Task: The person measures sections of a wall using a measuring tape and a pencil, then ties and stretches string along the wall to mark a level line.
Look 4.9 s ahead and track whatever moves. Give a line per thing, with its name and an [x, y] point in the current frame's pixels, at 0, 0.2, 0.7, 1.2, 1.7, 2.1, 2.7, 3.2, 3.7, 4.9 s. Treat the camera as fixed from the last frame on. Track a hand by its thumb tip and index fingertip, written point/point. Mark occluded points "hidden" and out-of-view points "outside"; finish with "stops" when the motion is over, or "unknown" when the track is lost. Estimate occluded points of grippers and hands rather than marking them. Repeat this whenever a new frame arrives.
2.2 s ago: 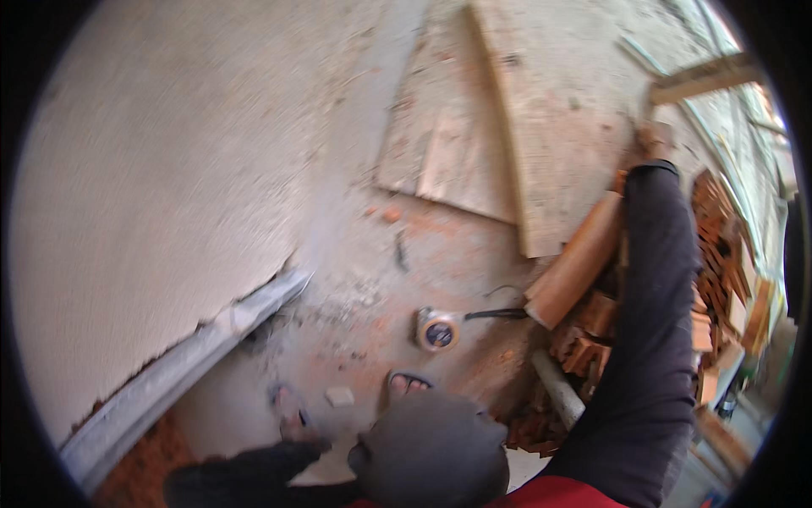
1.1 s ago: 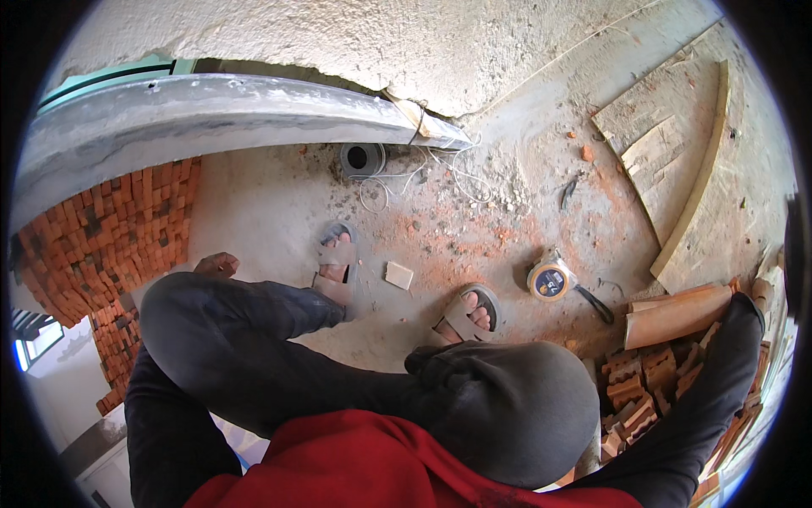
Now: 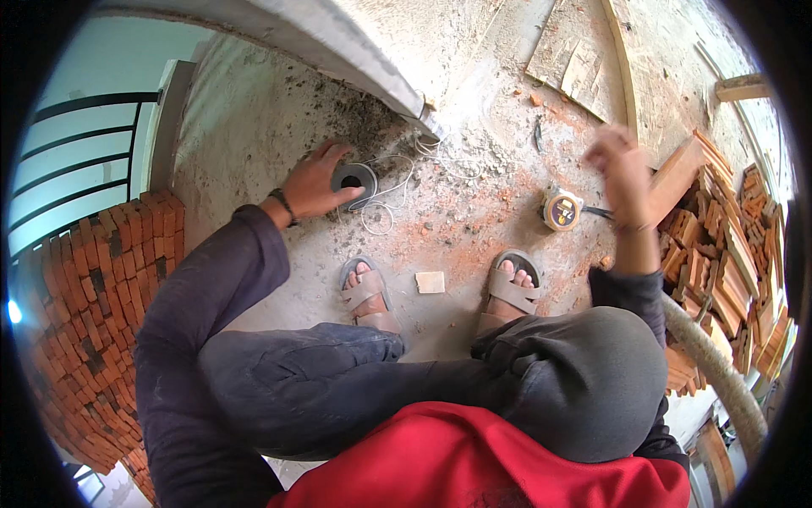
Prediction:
grey cylindrical string spool: [354, 184] [366, 181] [357, 191] [344, 260] [403, 284] [380, 233] [321, 202] [321, 206] [270, 165] [343, 127]
white string: [396, 188] [396, 188] [401, 186] [405, 234] [597, 269] [493, 223] [427, 191] [434, 248] [539, 228] [451, 215]
left hand: [355, 190]/[346, 149] [378, 197]/[364, 149] [359, 202]/[356, 173] [326, 180]/[327, 166] [400, 302]/[423, 260] [371, 258]/[386, 214] [309, 229]/[331, 172] [311, 231]/[342, 174] [282, 196]/[274, 137] [344, 143]/[340, 113]
right hand: [605, 138]/[598, 133] [532, 230]/[531, 223] [469, 214]/[474, 193] [411, 261]/[413, 263] [601, 287]/[580, 265] [599, 235]/[595, 226] [486, 221]/[482, 187] [458, 241]/[470, 250] [557, 268]/[567, 265] [484, 233]/[485, 219]

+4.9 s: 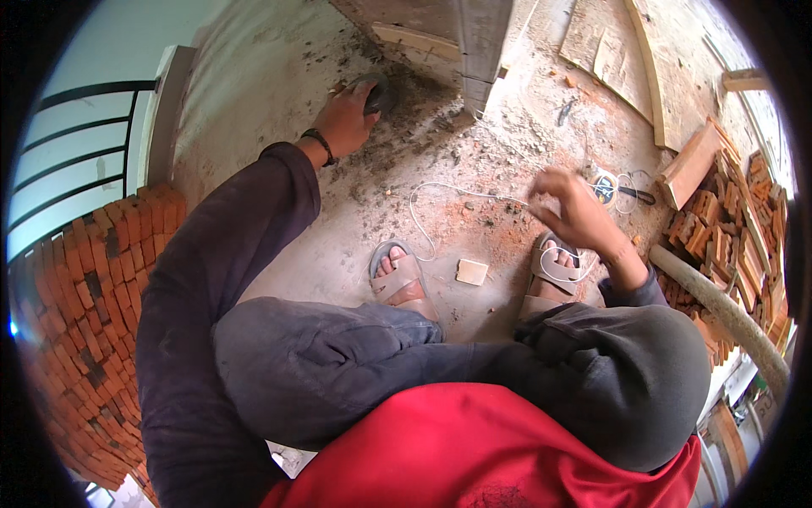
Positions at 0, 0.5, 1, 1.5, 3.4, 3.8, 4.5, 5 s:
white string: [488, 196] [453, 185] [458, 198] [454, 202] [454, 180] [455, 182] [463, 185] [449, 178]
left hand: [375, 119]/[369, 88] [454, 125]/[463, 131] [440, 164]/[451, 180] [453, 220]/[449, 237] [421, 85]/[424, 97] [432, 85]/[434, 89] [442, 193]/[442, 188] [470, 111]/[480, 126]
right hand: [535, 211]/[535, 197] [456, 193]/[466, 202] [447, 246]/[457, 242] [453, 161]/[449, 170] [499, 86]/[487, 89] [518, 118]/[506, 131] [509, 135]/[502, 141] [456, 181]/[458, 188]

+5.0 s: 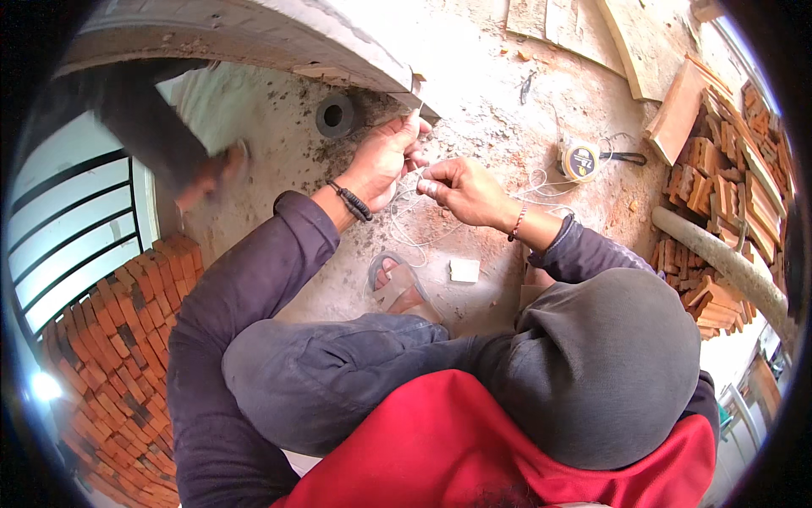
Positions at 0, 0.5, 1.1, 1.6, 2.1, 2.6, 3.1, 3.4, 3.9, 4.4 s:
white string: [412, 188] [415, 186] [412, 182] [410, 179] [413, 182] [415, 175] [419, 173] [420, 171] [415, 170] [421, 102]
left hand: [414, 118]/[430, 130] [389, 111]/[391, 121] [391, 102]/[389, 96] [385, 103]/[383, 93] [385, 106]/[388, 96] [368, 108]/[381, 96] [377, 108]/[394, 95] [378, 101]/[401, 94] [379, 104]/[392, 90] [374, 106]/[386, 96]
right hand: [421, 189]/[427, 194] [436, 90]/[433, 80] [420, 85]/[412, 89] [412, 90]/[409, 96] [412, 89]/[408, 97] [416, 98]/[411, 96] [421, 104]/[418, 105] [418, 107]/[418, 108] [414, 106]/[418, 100] [429, 70]/[427, 63]

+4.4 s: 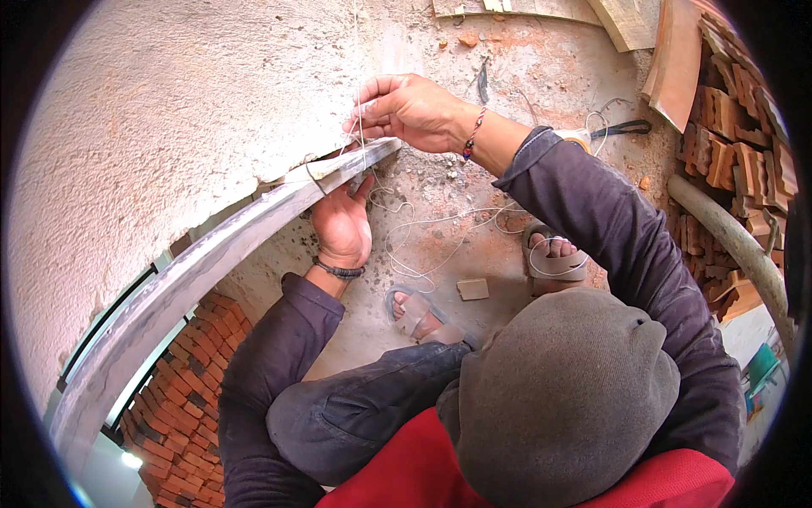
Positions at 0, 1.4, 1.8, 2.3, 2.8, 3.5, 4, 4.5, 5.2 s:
white string: [364, 152] [376, 140] [376, 187] [440, 280] [529, 249] [520, 224] [453, 252] [478, 226] [451, 218]
left hand: [319, 177]/[332, 151] [355, 140]/[364, 137] [414, 213]/[429, 225] [406, 291]/[416, 308] [449, 270]/[453, 289] [445, 262]/[444, 284] [449, 260]/[447, 278] [452, 261]/[452, 276] [482, 244]/[468, 263]
right hand: [359, 112]/[355, 105] [382, 115]/[375, 108] [393, 142]/[362, 130] [635, 235]/[637, 219] unknown

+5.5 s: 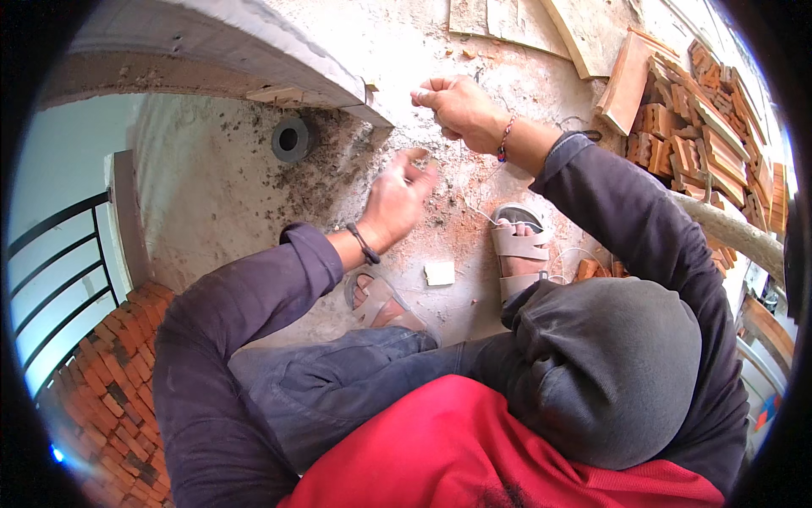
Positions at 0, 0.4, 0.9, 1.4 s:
white string: [444, 171] [406, 128] [381, 103] [385, 110]
left hand: [431, 165]/[429, 163] [387, 107]/[402, 115] [396, 113]/[406, 122] [406, 117]/[413, 137]
right hand: [408, 97]/[410, 105] [405, 125]/[403, 131] [378, 68]/[383, 76] [372, 86]/[379, 92]

